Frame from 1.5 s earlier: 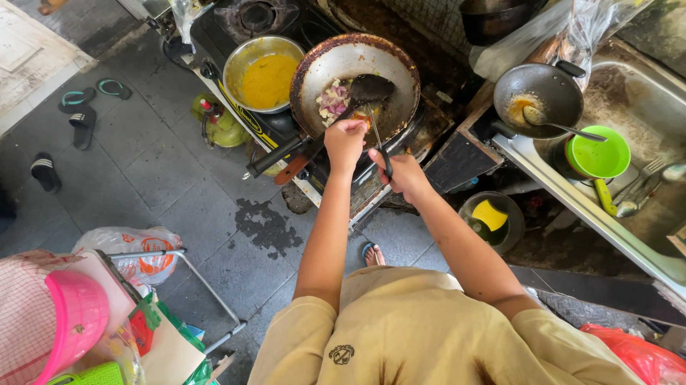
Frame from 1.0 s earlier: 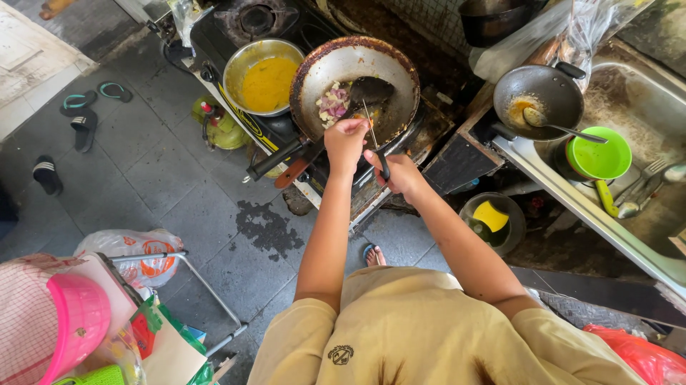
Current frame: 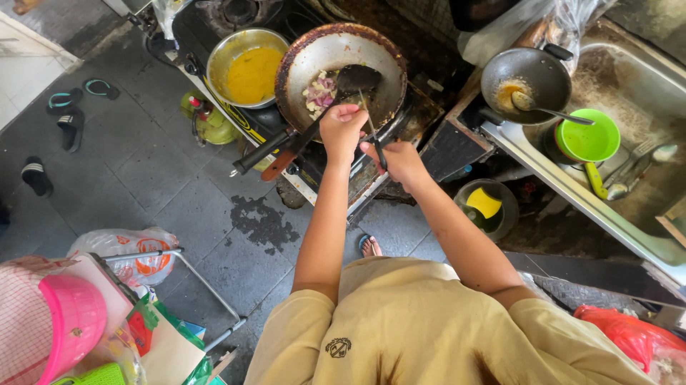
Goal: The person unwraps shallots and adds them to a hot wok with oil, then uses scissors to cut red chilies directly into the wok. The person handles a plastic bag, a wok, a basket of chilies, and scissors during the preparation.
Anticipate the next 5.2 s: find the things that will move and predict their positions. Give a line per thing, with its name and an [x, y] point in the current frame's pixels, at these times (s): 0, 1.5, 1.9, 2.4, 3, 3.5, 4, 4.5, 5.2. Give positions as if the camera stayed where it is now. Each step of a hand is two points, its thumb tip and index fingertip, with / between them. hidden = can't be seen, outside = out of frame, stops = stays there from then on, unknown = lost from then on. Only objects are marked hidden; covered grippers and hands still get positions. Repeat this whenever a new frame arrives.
black-handled scissors: [373, 132] outside outside outside outside [661, 157] [501, 123] [381, 114] [339, 111]
green chili: hidden hidden hidden hidden outside [644, 122] [487, 105] [371, 101] [334, 97]
left hand: [365, 116]/[357, 109] outside outside outside/[675, 217] outside [626, 127]/[623, 121] [478, 112]/[479, 100] [366, 109]/[364, 102] [330, 104]/[327, 99]
right hand: [366, 146]/[378, 164] outside outside outside outside [643, 164]/[609, 184] [491, 137]/[477, 162] [373, 130]/[385, 152] [328, 121]/[342, 145]

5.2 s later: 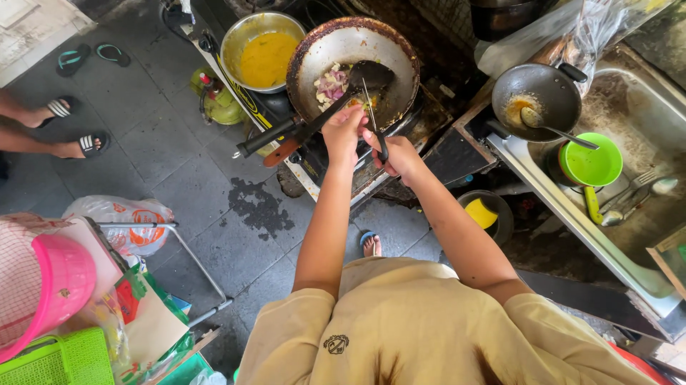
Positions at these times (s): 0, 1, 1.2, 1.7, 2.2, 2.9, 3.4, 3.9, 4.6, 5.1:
black-handled scissors: [375, 123] [372, 127] [371, 128] [407, 119] [496, 128] outside outside outside outside [641, 175]
red chili: hidden hidden hidden hidden hidden hidden hidden hidden outside [637, 143]
left hand: [362, 113]/[360, 107] [363, 113]/[361, 108] [362, 113]/[362, 108] [375, 113]/[373, 107] [466, 129]/[468, 120] outside outside [648, 215]/[636, 216] outside [623, 152]/[616, 138]
right hand: [364, 133]/[373, 157] [361, 134]/[373, 159] [361, 140]/[374, 160] [396, 125]/[402, 151] [480, 137]/[480, 161] outside outside outside outside [615, 185]/[595, 208]

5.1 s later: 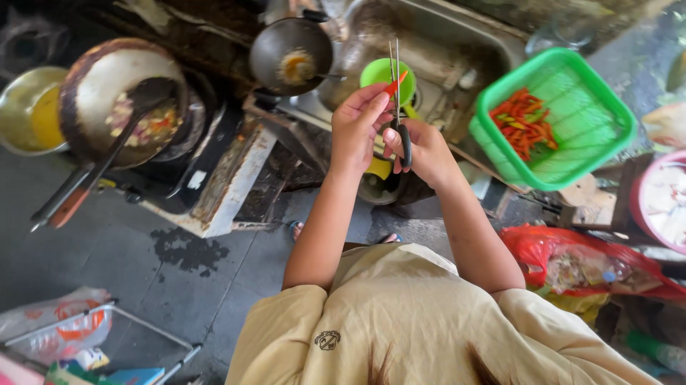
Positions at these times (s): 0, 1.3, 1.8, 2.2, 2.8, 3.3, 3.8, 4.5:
black-handled scissors: [398, 112] [183, 161] [176, 163] [180, 161] [176, 161] [176, 158] [178, 159] [209, 137]
red chili: [396, 83] [194, 146] [184, 144] [187, 140] [173, 144] [188, 137] hidden hidden
left hand: [386, 97]/[383, 86] [195, 151]/[189, 143] [181, 150]/[178, 145] [185, 146]/[182, 140] [174, 148]/[171, 141] [182, 139]/[182, 135] [166, 139]/[174, 137] [186, 134]/[186, 127]
right hand: [379, 130]/[387, 153] [178, 172]/[206, 188] [171, 177]/[198, 192] [174, 174]/[200, 189] [176, 180]/[202, 191] [167, 167]/[197, 183] [166, 164]/[196, 178] [201, 148]/[229, 166]

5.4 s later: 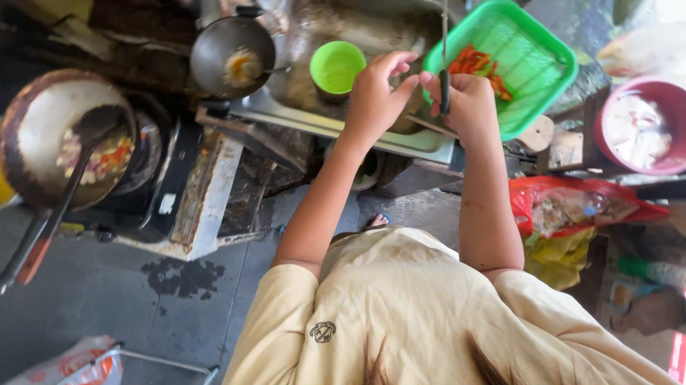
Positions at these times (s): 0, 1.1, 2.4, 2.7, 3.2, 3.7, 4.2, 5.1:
black-handled scissors: [445, 62] [521, 56] [424, 88] [343, 106] [224, 153] [157, 174] [130, 179] [152, 144]
green chili: hidden hidden [408, 55] [339, 85] [226, 132] [160, 155] [135, 162] hidden
left hand: [417, 77]/[416, 59] [444, 72]/[443, 81] [400, 61]/[399, 56] [334, 90]/[334, 87] [223, 140]/[224, 138] [161, 162]/[162, 160] [137, 166]/[136, 162] [137, 150]/[140, 144]
right hand: [422, 74]/[435, 110] [497, 60]/[494, 82] [409, 102]/[409, 118] [324, 124]/[343, 138] [212, 175]/[250, 187] [159, 192]/[186, 200] [129, 196]/[166, 203] [146, 157]/[180, 173]

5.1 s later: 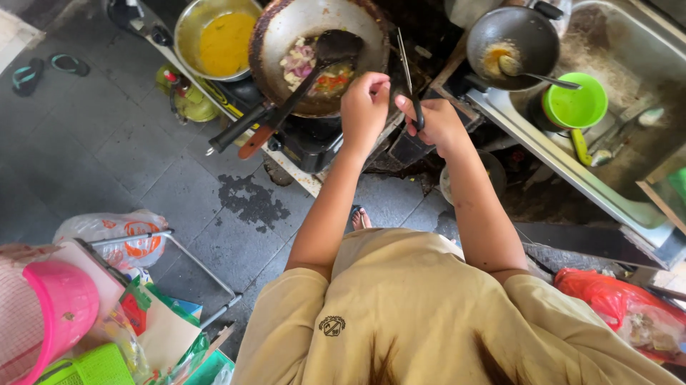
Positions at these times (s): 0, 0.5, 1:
black-handled scissors: [411, 88] [527, 96] outside
left hand: [384, 85]/[388, 80] [496, 98]/[504, 87] [652, 138]/[668, 131]
right hand: [396, 97]/[414, 126] [503, 110]/[511, 139] [660, 162]/[648, 178]

